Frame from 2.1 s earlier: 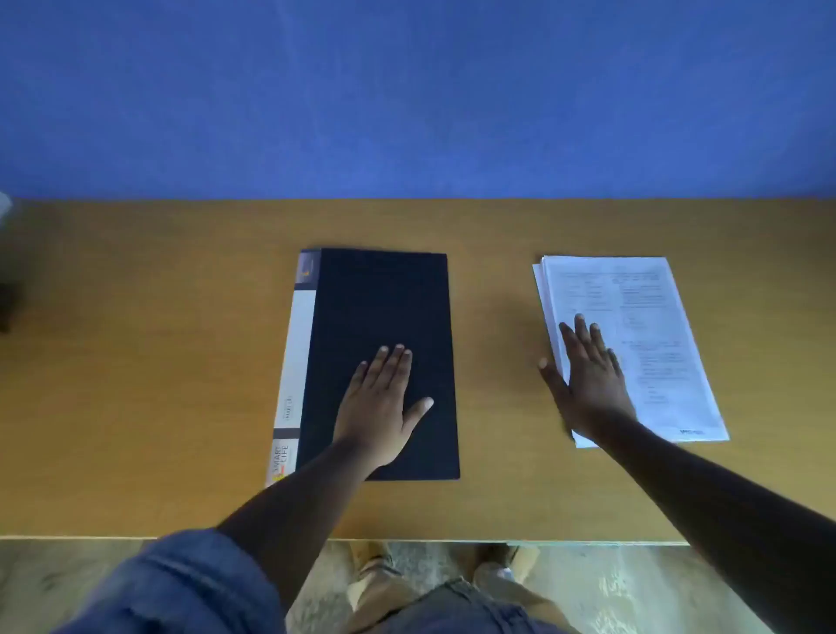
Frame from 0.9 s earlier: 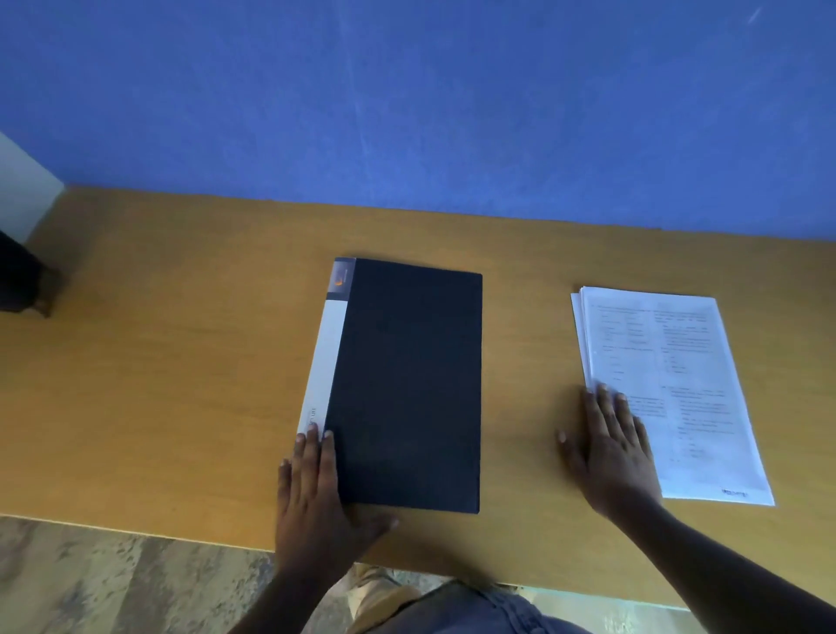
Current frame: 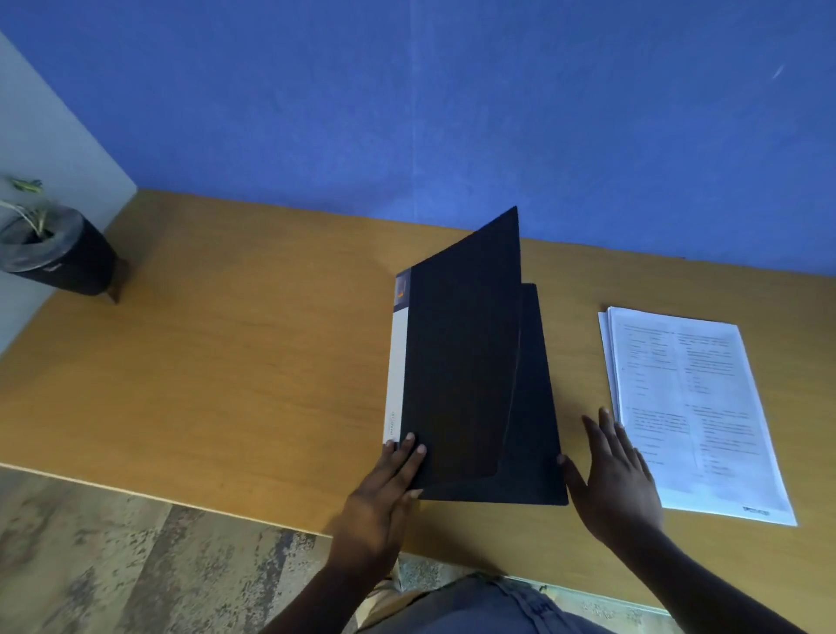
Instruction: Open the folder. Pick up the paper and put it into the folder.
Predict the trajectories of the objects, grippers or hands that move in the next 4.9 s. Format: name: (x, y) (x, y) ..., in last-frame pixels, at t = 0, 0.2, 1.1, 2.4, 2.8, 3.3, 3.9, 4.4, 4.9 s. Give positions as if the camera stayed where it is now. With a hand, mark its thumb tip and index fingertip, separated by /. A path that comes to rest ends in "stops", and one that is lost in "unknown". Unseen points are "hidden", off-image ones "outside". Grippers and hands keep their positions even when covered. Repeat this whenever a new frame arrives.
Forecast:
black clip folder: (464, 386) (454, 391) (406, 404) stops
left hand: (415, 482)/(419, 441) (388, 486)/(401, 493) (386, 498)/(393, 522) (430, 420)/(430, 359) (433, 402)/(424, 359) (428, 356)/(434, 367) (431, 338)/(424, 350) (431, 313)/(417, 344) (592, 402)/(573, 392)
right hand: (560, 453)/(588, 414) (547, 455)/(571, 413) (497, 478)/(532, 404) (504, 502)/(525, 406) (505, 501)/(524, 406) (507, 500)/(524, 406) (508, 498)/(523, 405) (504, 496)/(524, 404) (641, 454)/(654, 401)

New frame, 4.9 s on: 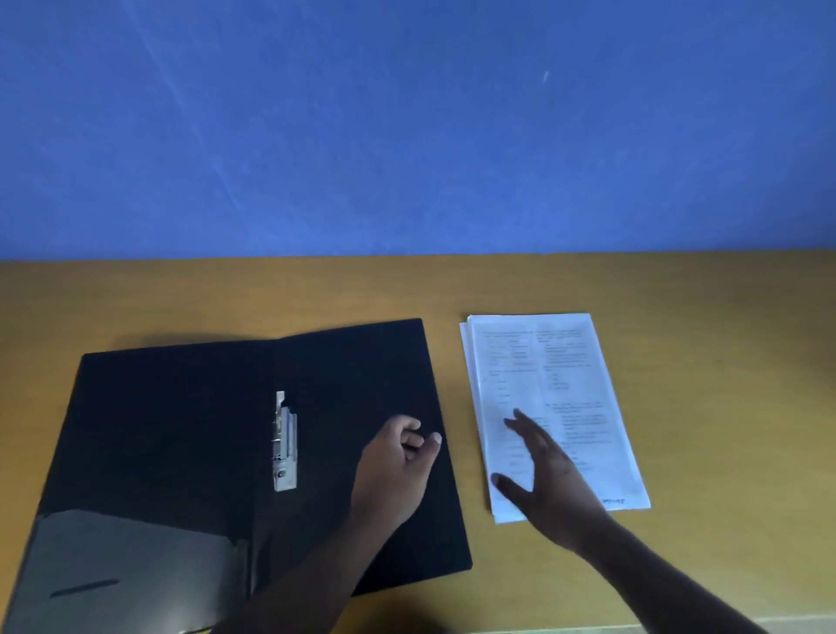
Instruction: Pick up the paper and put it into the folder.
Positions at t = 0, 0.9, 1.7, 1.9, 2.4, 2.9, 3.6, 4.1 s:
stack of printed white papers: (549, 409) (546, 411) (548, 407) (549, 408) (488, 462) (369, 411) (353, 430) (383, 427)
left hand: (435, 432)/(422, 423) (526, 439)/(506, 437) (521, 401)/(511, 407) (511, 409)/(512, 396) (429, 475)/(434, 459) (319, 454)/(318, 422) (215, 431)/(226, 403) (265, 419)/(276, 395)
right hand: (491, 476)/(503, 415) (588, 471)/(621, 446) (586, 468)/(621, 442) (589, 467)/(620, 442) (545, 462)/(530, 459) (417, 452)/(413, 434) (379, 465)/(384, 424) (401, 457)/(400, 420)

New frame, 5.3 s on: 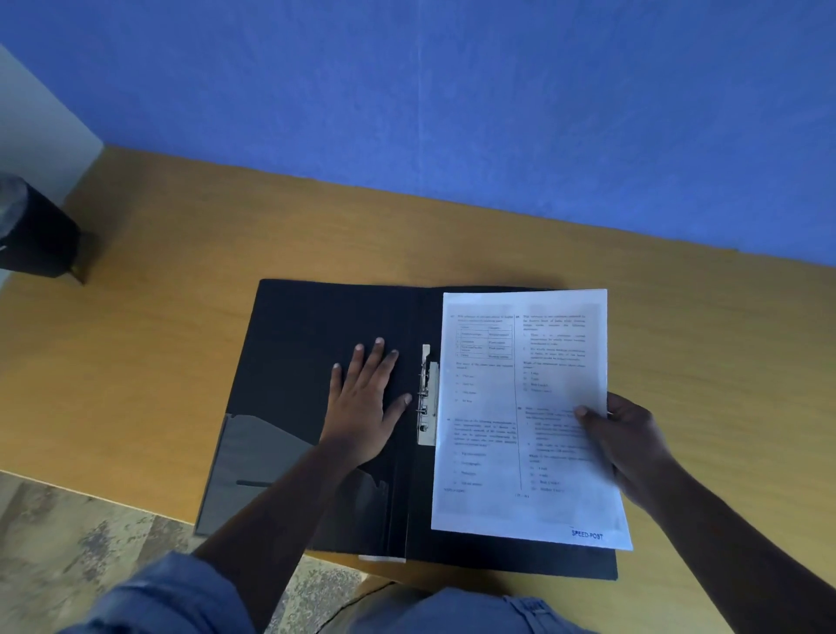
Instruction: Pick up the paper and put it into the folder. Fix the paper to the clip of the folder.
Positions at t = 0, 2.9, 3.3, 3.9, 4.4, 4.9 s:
stack of printed white papers: (525, 413) (504, 408) stops
right hand: (573, 410)/(568, 401) (573, 323)/(562, 295) (580, 334)/(575, 315) (512, 305)/(484, 288) (486, 315)/(459, 290) (590, 479)/(595, 460)

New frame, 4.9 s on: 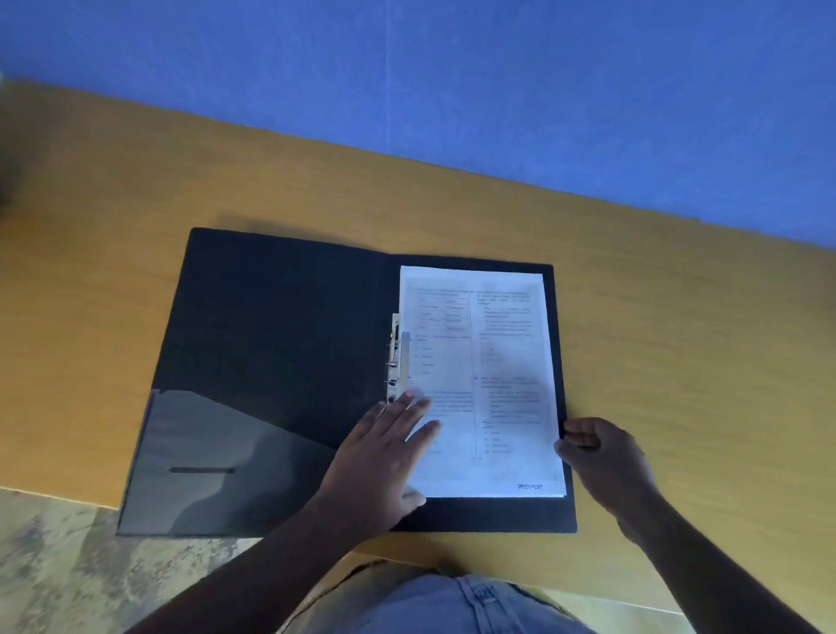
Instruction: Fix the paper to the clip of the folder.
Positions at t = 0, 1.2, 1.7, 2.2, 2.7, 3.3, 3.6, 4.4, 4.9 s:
left hand: (419, 497)/(433, 423) (389, 310)/(399, 315) (383, 368)/(382, 370) (420, 509)/(401, 459) (404, 498)/(407, 468) (418, 496)/(401, 455) (422, 487)/(398, 445) (380, 369)/(386, 398) (404, 403)/(381, 425)
right hand: (558, 443)/(562, 424) (559, 367)/(538, 336) (553, 369)/(547, 341) (548, 355)/(551, 328) (493, 290)/(462, 257) (541, 333)/(532, 326) (537, 340)/(541, 306) (542, 346)/(551, 319) (542, 347)/(554, 319)

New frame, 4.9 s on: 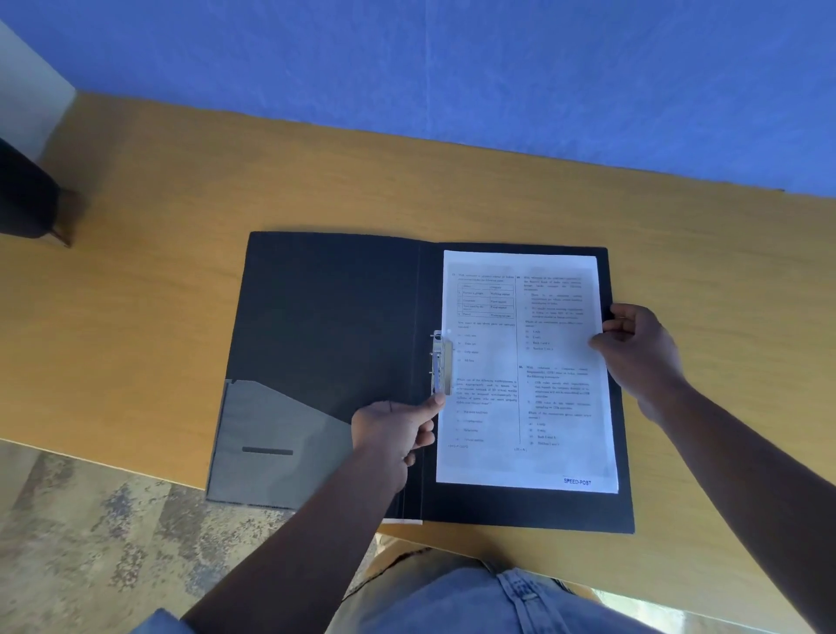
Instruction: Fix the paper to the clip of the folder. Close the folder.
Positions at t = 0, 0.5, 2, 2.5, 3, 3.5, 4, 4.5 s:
black clip folder: (423, 376) (423, 376) (552, 427) (557, 409) (532, 392) (526, 381) (395, 290) (352, 266)
stack of printed white papers: (525, 367) (524, 367) (599, 408) hidden hidden hidden hidden hidden
left hand: (449, 394)/(425, 416) (440, 396)/(421, 421) (557, 385)/(547, 323) (523, 402)/(465, 355) (461, 405)/(435, 404) (458, 375)/(458, 378) (314, 289)/(310, 289) (285, 270)/(276, 267)
right hand: (595, 337)/(609, 306) (595, 337)/(610, 305) (606, 463)/(594, 432) (651, 456)/(665, 394) (600, 470)/(615, 438) (631, 410)/(616, 417) (505, 303)/(488, 298) (436, 290)/(430, 286)

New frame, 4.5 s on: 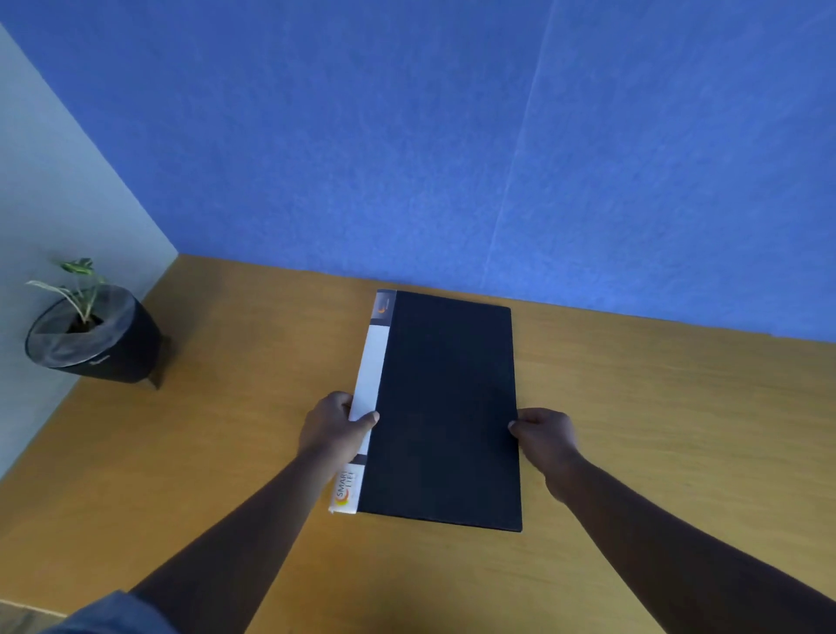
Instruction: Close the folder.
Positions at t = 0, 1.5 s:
left hand: (376, 410)/(363, 406) (404, 470)/(364, 418)
right hand: (514, 426)/(505, 422) (487, 506)/(511, 435)

